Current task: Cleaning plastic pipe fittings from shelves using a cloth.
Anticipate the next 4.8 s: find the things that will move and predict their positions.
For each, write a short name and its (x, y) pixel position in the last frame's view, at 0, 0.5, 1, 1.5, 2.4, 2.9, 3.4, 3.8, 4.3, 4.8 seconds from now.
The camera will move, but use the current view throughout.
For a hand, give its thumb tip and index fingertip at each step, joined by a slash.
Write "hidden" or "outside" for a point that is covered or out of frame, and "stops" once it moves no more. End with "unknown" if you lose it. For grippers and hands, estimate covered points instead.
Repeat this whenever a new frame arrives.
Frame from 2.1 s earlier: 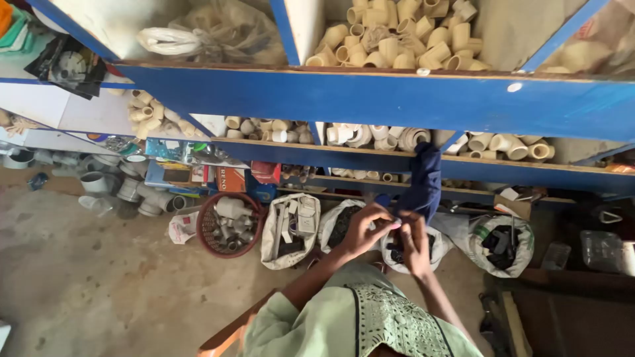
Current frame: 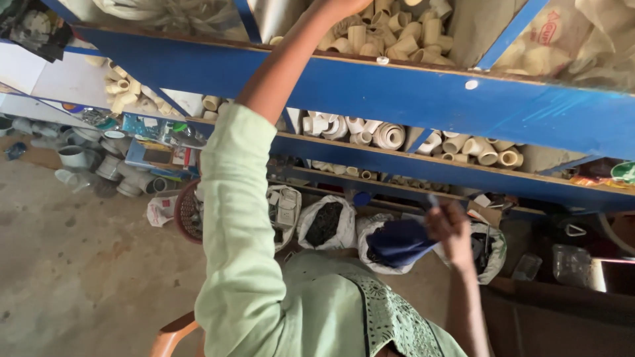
navy blue cloth: (400, 241) (435, 122) (407, 127) (402, 120) (393, 126) (390, 132) (394, 127) (390, 131) (393, 128) (396, 124)
cream plastic pipe elbow: hidden (392, 9) (368, 1) (366, 1) (377, 7) outside (374, 9) (370, 7) (373, 5) (376, 8)
right hand: (436, 209)/(434, 211) (422, 14)/(423, 14) outside/(390, 2) outside (388, 1)/outside (360, 27)/(360, 19) (390, 3)/(405, 2) (379, 15)/(379, 10) outside/(416, 3) (394, 3)/(408, 5)

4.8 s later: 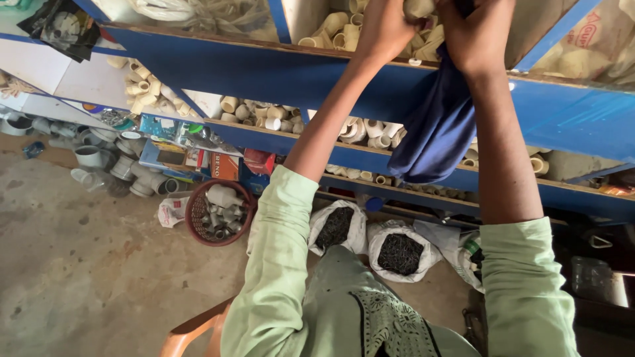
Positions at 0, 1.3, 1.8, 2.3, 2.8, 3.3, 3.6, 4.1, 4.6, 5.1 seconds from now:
cream plastic pipe elbow: (419, 8) (424, 7) (421, 6) (428, 7) (424, 8) (429, 5) (425, 9) (430, 4) (449, 6) (444, 8)
left hand: (431, 21)/outside (435, 20)/outside (426, 17)/outside (435, 19)/outside (431, 24)/outside (436, 14)/outside (427, 20)/(426, 2) (431, 14)/outside (424, 20)/outside (427, 23)/outside
right hand: (444, 2)/(458, 4) (448, 12)/(442, 4) (443, 16)/(436, 9) (451, 4)/(459, 1) (438, 14)/(436, 9) (458, 4)/(464, 5) (448, 9)/(454, 8) (454, 3)/outside outside (455, 13)/(461, 5)

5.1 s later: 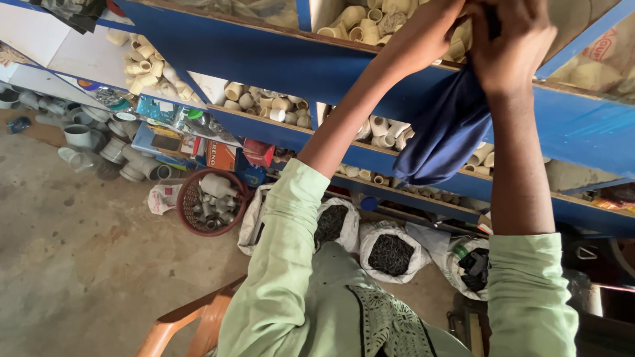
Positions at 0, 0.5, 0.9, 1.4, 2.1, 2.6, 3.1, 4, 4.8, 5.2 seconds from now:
cream plastic pipe elbow: (469, 9) (464, 11) (455, 23) (463, 26) (456, 22) (453, 19) (457, 22) (456, 18) (460, 16) (465, 11)
left hand: (450, 24)/outside outside outside/(446, 11) (475, 50)/outside (453, 47)/(460, 8) (451, 45)/(462, 4) (455, 46)/(468, 6) (451, 41)/outside (456, 38)/outside (452, 33)/outside
right hand: (487, 14)/(494, 6) (498, 15)/outside (480, 22)/(480, 15) (487, 17)/(492, 14) (482, 17)/(496, 23) (477, 18)/(481, 17) (485, 20)/(486, 20) (479, 18)/(481, 11) (473, 16)/(479, 6) (470, 26)/(472, 17)

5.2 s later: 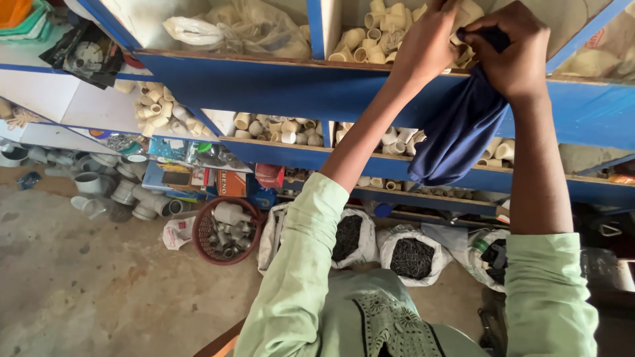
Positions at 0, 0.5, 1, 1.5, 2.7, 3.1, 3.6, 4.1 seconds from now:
left hand: (457, 41)/outside (458, 43)/outside (461, 42)/outside (463, 52)/outside (460, 43)/outside (451, 41)/outside (445, 42)/(466, 3) (443, 40)/outside
right hand: (478, 34)/(480, 26) (483, 33)/(482, 23) (487, 29)/(488, 18) (481, 34)/(483, 21) (477, 41)/(478, 30) (484, 28)/(488, 20) (496, 25)/(491, 23) (495, 22)/(490, 23)

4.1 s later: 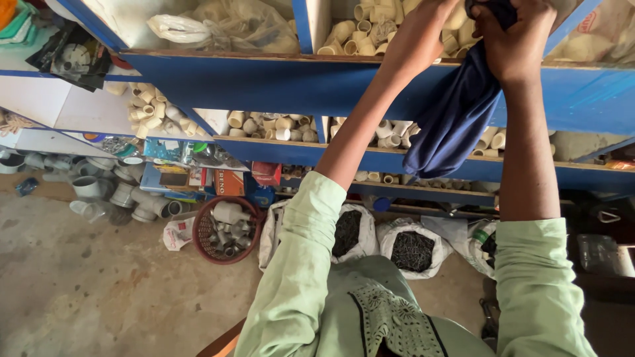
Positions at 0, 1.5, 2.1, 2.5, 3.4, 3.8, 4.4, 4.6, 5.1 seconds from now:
cream plastic pipe elbow: (455, 15) (454, 17) (451, 15) (451, 12) (456, 15) (451, 7) (451, 5) outside (459, 1)
left hand: (434, 31)/outside (431, 33)/outside (424, 27)/outside (425, 24)/outside (452, 30)/outside (441, 27)/outside (450, 20)/outside (463, 9)/outside outside
right hand: (485, 10)/(480, 12) (484, 8)/(485, 5) (484, 10)/(487, 1) (483, 10)/outside (488, 12)/(491, 1) (483, 9)/outside (478, 8)/outside (490, 3)/outside (491, 10)/outside

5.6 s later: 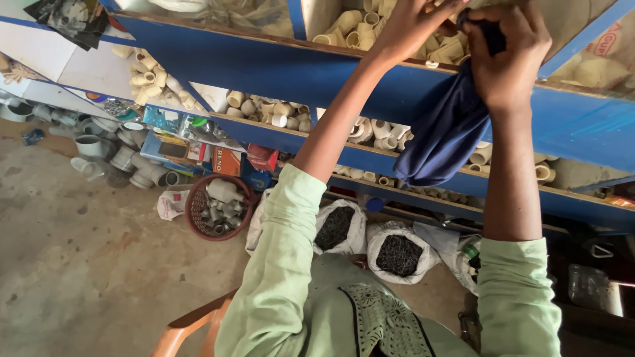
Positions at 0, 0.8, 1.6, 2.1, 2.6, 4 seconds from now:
cream plastic pipe elbow: (452, 14) (446, 21) (447, 19) (442, 22) (449, 14) (460, 15)
left hand: (461, 3)/outside (448, 2)/(449, 3) (449, 2)/(449, 6) outside/(461, 0) (466, 11)/outside (471, 14)/outside
right hand: (481, 30)/(481, 19) (467, 34)/(471, 25) (483, 28)/(484, 15) (473, 30)/(472, 21) (476, 27)/(479, 14) (495, 12)/(498, 11)

